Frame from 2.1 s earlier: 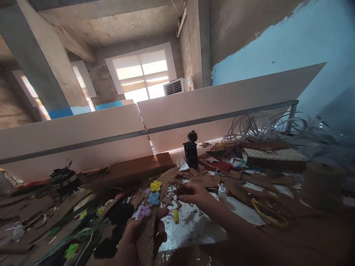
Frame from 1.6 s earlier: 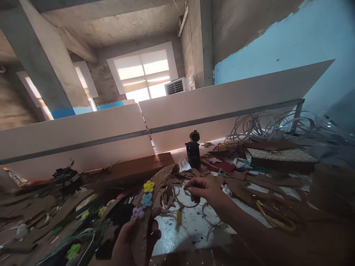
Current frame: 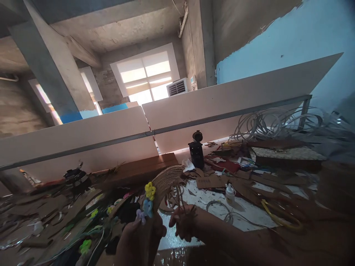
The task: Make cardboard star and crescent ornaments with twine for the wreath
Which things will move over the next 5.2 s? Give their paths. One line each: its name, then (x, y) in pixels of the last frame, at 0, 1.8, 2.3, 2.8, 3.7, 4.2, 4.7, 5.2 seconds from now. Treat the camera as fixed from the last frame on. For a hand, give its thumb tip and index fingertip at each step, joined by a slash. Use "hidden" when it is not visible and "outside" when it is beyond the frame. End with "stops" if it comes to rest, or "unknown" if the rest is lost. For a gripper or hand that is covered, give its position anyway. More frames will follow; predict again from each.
twine-wrapped crescent ornament with flowers and hanging star: (155, 195) (156, 191) (152, 195) (167, 200) (170, 192) (177, 187) stops
left hand: (145, 209)/(146, 215) (150, 220)/(140, 219) (138, 219)/(137, 218) unknown
right hand: (175, 225)/(171, 227) (183, 221)/(173, 205) (194, 212)/(181, 200) (196, 166)/(191, 164) (163, 144)/(160, 133) (159, 144)/(157, 131) (161, 143)/(159, 130) (164, 144)/(161, 129)

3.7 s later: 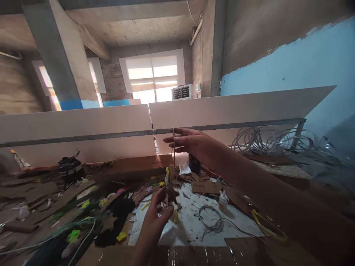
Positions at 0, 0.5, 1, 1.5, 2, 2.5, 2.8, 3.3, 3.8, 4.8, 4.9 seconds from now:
twine-wrapped crescent ornament with flowers and hanging star: (170, 189) (181, 184) (178, 183) (178, 184) (180, 180) (176, 183) (174, 185) (176, 188) (186, 189) (168, 217) (168, 217)
left hand: (172, 204)/(166, 188) (189, 211)/(180, 192) (180, 199)/(183, 197) (181, 199)/(184, 200) (177, 200)/(175, 199) (171, 187)/(167, 179) (175, 183)/(169, 167) (179, 191)/(179, 181) (183, 191)/(177, 181) (178, 218)/(167, 209) (177, 217)/(166, 210)
right hand: (173, 142)/(169, 132) (169, 141)/(165, 130) (170, 141)/(167, 130) (173, 142)/(169, 128) (175, 139)/(170, 128) (173, 141)/(168, 131) (170, 145)/(165, 136) (167, 155)/(161, 143) (164, 168)/(159, 159) (175, 228)/(176, 230) (175, 229)/(175, 230)

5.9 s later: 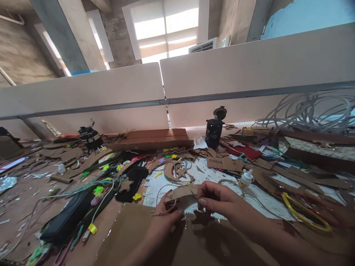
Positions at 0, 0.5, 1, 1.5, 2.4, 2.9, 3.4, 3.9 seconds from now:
twine-wrapped crescent ornament with flowers and hanging star: (185, 194) (188, 195) (194, 195) (190, 196) (189, 197) (190, 196) (192, 196) (202, 190)
left hand: (185, 210)/(178, 192) (164, 247)/(165, 231) (177, 206)/(179, 195) (198, 245)/(197, 213) (179, 241)/(182, 234) (172, 202)/(172, 207) (179, 202)/(175, 201) (189, 200)/(183, 199)
right hand: (197, 200)/(201, 202) (194, 212)/(197, 215) (189, 219)/(191, 220) (192, 207)/(192, 206) (184, 217)/(188, 213) (188, 212)/(190, 217) (199, 208)/(200, 210) (218, 203)/(218, 204)

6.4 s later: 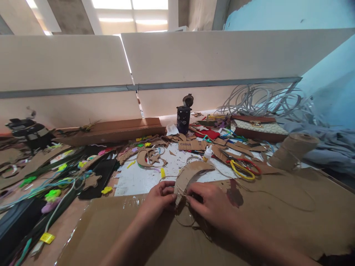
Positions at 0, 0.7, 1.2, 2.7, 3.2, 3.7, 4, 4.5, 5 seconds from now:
left hand: (183, 196)/(178, 185) (182, 193)/(176, 187) (179, 189)/(172, 181) (176, 191)/(169, 183) (174, 192)/(169, 183) (174, 190)/(170, 182) (174, 191)/(170, 185) stops
right hand: (190, 198)/(190, 203) (193, 197)/(189, 192) (215, 232)/(204, 216) (190, 206)/(173, 201) (187, 207)/(175, 201) (187, 207)/(176, 203) (186, 208)/(174, 203) (189, 206)/(175, 198) (187, 210)/(176, 203)

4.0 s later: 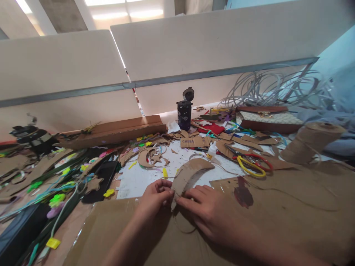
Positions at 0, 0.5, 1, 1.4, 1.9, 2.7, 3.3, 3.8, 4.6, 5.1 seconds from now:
twine-wrapped crescent ornament with flowers and hanging star: (187, 173) (187, 173) (186, 174) (186, 174) (185, 177) (200, 178) (226, 138) (221, 163) (210, 151) (213, 130)
left hand: (176, 193)/(172, 186) (177, 189)/(173, 185) (177, 192)/(172, 187) (177, 192)/(173, 186) (176, 189)/(172, 180) (201, 163)/(195, 155) (217, 169)/(209, 165) unknown
right hand: (190, 211)/(177, 206) (193, 208)/(178, 201) (191, 213)/(179, 206) (189, 213)/(175, 204) (201, 190)/(189, 185) (192, 163)/(182, 149) (202, 143)/(196, 130) (188, 167)/(184, 145) (214, 148)/(196, 150) (215, 167)/(213, 137)

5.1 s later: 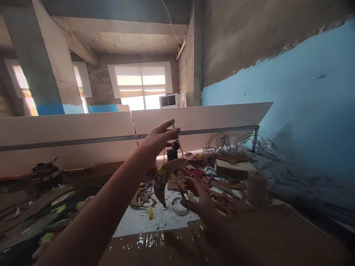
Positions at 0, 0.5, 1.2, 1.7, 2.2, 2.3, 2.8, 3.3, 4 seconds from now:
twine-wrapped crescent ornament with flowers and hanging star: (165, 174) (165, 171) (157, 169) (161, 173) (164, 177) (164, 179) (170, 179) (156, 178) (157, 177)
left hand: (182, 128)/(178, 122) (177, 127)/(171, 121) (168, 129)/(162, 124) (171, 135)/(165, 128) (172, 141)/(167, 132) (172, 142)/(167, 133) (173, 147)/(164, 133) (171, 146)/(160, 133) (169, 143)/(155, 129)
right hand: (182, 200)/(184, 179) (179, 191)/(179, 192) (186, 195)/(184, 184) (177, 172)/(176, 163) (174, 160)/(173, 162) (175, 160)/(173, 161) (176, 157)/(175, 159) (176, 161)/(173, 156) (171, 182)/(172, 170)

